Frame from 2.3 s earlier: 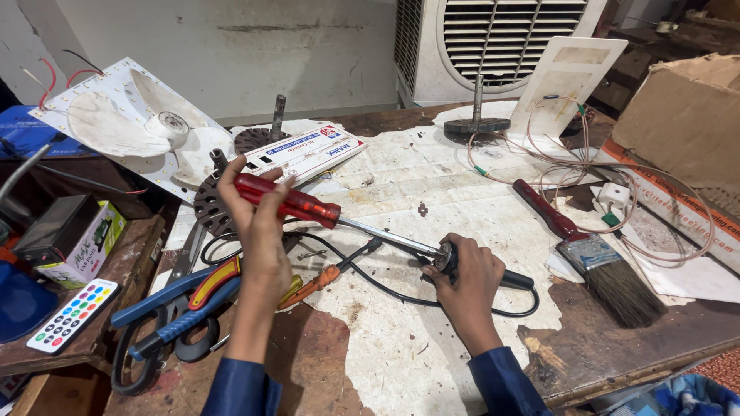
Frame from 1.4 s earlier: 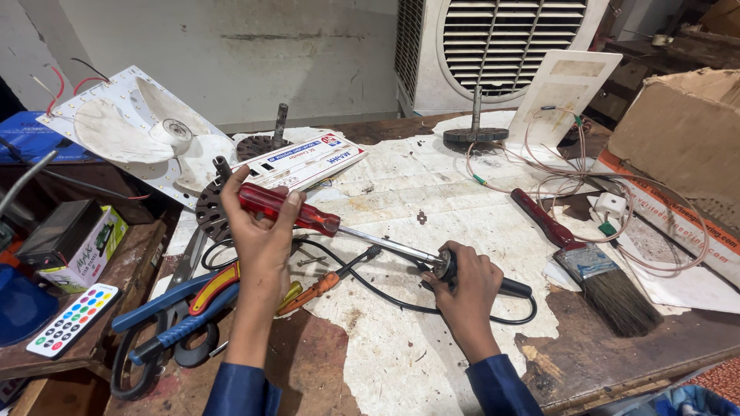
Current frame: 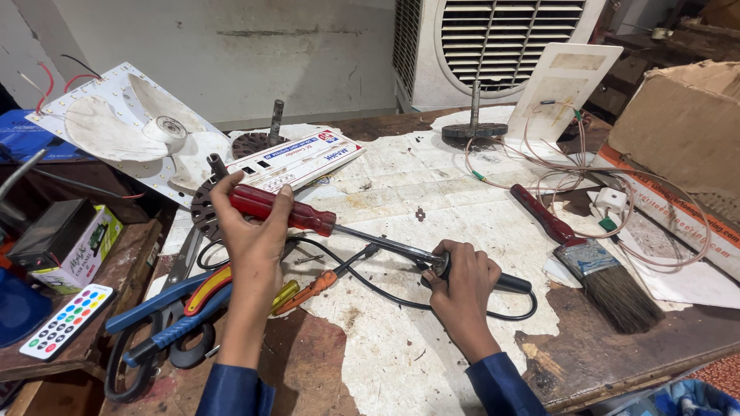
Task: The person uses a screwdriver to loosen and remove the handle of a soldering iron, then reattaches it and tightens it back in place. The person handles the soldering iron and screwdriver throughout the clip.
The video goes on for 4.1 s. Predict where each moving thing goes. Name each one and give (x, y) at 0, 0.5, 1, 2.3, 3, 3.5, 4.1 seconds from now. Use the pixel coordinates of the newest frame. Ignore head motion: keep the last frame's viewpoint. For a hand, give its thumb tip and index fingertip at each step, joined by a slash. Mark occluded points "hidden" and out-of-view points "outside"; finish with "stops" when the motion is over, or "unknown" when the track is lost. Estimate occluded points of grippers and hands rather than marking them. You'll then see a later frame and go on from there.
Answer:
left hand: (286, 189)/(245, 170) (282, 188)/(246, 174) (269, 182)/(241, 159) (283, 180)/(241, 168) (268, 183)/(239, 159) (266, 180)/(235, 160) (255, 183)/(245, 170)

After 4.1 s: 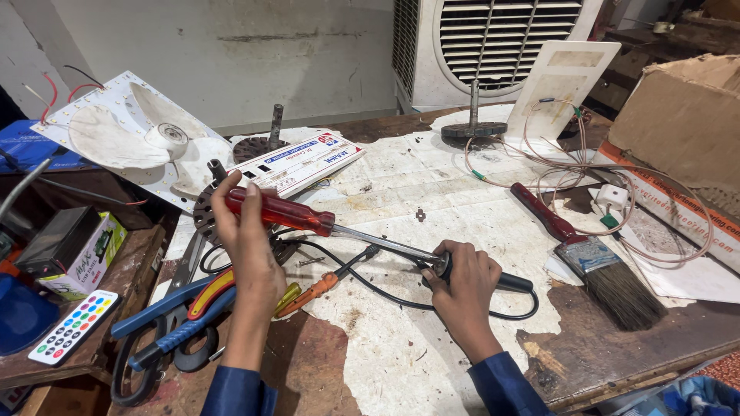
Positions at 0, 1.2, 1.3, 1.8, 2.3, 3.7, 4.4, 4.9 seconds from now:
left hand: (255, 188)/(245, 175) (271, 186)/(239, 185) (259, 184)/(241, 174) (273, 188)/(235, 172) (264, 184)/(237, 165) (272, 180)/(240, 175) (245, 176)/(239, 166) (257, 177)/(239, 162)
right hand: (425, 274)/(437, 253) (444, 267)/(440, 249) (442, 267)/(439, 251) (441, 267)/(441, 254) stops

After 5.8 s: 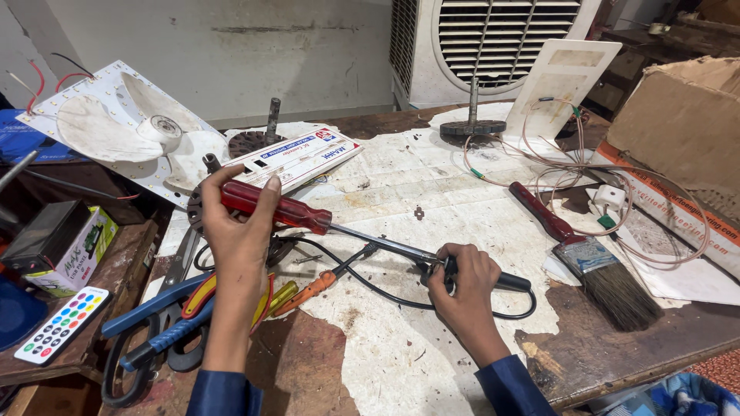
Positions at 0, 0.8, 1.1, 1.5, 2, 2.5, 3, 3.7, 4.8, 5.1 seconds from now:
red-handled screwdriver: (321, 222) (310, 229) (287, 250) (268, 250) (315, 296) (306, 325) stops
thin orange-handled tool: (325, 280) (325, 280) (325, 280) (314, 273) (306, 271) stops
left hand: (275, 185)/(249, 169) (248, 185)/(222, 179) (216, 185)/(205, 188) (186, 228)/(196, 220) (423, 302)/(420, 291) (381, 298)/(408, 262) (388, 294)/(410, 271) (392, 308)/(411, 285) (380, 302)/(391, 288) (377, 301)/(393, 272)
right hand: (436, 271)/(441, 257) (431, 268)/(434, 253) (430, 268)/(429, 256) (428, 268)/(428, 259) (431, 271)/(426, 260) (424, 274)/(426, 261) (421, 278)/(425, 267) (423, 281)/(425, 273) (427, 273)/(453, 244) (440, 271)/(450, 243)

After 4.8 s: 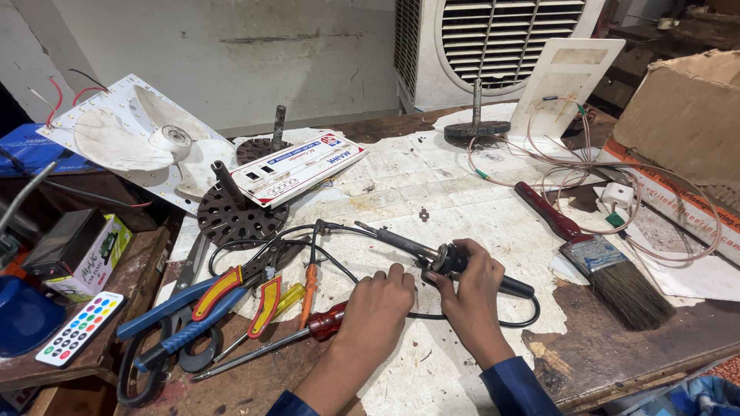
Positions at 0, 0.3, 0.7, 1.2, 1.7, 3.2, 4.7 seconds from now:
red-handled screwdriver: (310, 329) (310, 329) (310, 329) (244, 326) (265, 356) (290, 235) (316, 234)
left hand: (385, 304)/(397, 290) (383, 303)/(399, 274) (384, 303)/(404, 264) (334, 229)/(337, 214) (260, 288)/(238, 296) (165, 174)/(181, 183) (194, 176)/(214, 185)
right hand: (432, 275)/(458, 245) (445, 273)/(455, 245) (456, 279)/(451, 244) (451, 270)/(441, 243) (441, 265)/(443, 238) (446, 275)/(447, 235) (465, 286)/(444, 253)

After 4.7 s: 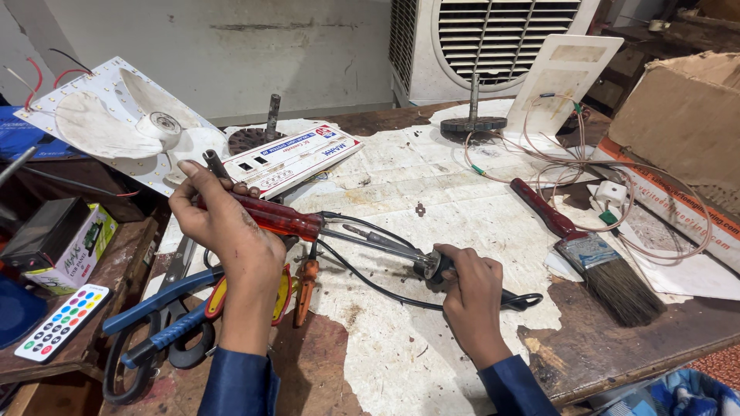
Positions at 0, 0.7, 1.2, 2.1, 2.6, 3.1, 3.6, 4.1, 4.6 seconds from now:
red-handled screwdriver: (310, 228) (306, 229) (303, 232) (304, 234) (313, 224) (335, 209) (338, 213) (339, 218) (335, 230)
black soldering iron with cord: (432, 267) (431, 271) (431, 272) (431, 273) (432, 267) (450, 262) (452, 258) (449, 259) (447, 263)
left hand: (185, 165)/(206, 175) (186, 173)/(206, 183) (186, 174)/(204, 186) (192, 178)/(209, 191) (194, 173)/(220, 173) (292, 179)/(262, 155) (297, 175)/(274, 166) (298, 185)/(274, 172) (299, 200)/(278, 195)
right hand: (459, 283)/(439, 249) (456, 286)/(430, 251) (456, 284)/(432, 251) (454, 287)/(429, 254) (442, 278)/(434, 244) (467, 278)/(458, 250) (459, 271)/(459, 246) (451, 271)/(448, 235) (440, 273)/(442, 237)

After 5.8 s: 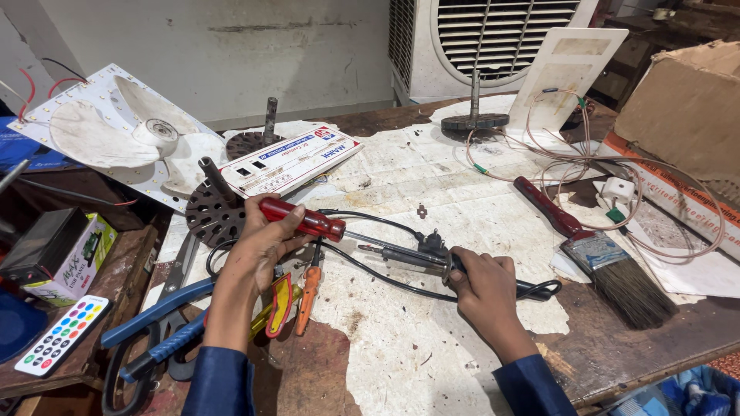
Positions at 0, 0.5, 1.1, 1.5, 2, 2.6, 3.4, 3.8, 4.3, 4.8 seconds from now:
red-handled screwdriver: (340, 231) (340, 233) (340, 229) (341, 237) (339, 238) (344, 234) (340, 248) stops
left hand: (302, 207)/(281, 194) (303, 204)/(280, 199) (299, 200)/(279, 201) (296, 213)/(273, 202) (293, 216)/(278, 203) (280, 204)/(279, 195) (290, 215)/(275, 212) (283, 213)/(281, 192) (282, 204)/(284, 205) (290, 207)/(286, 212)

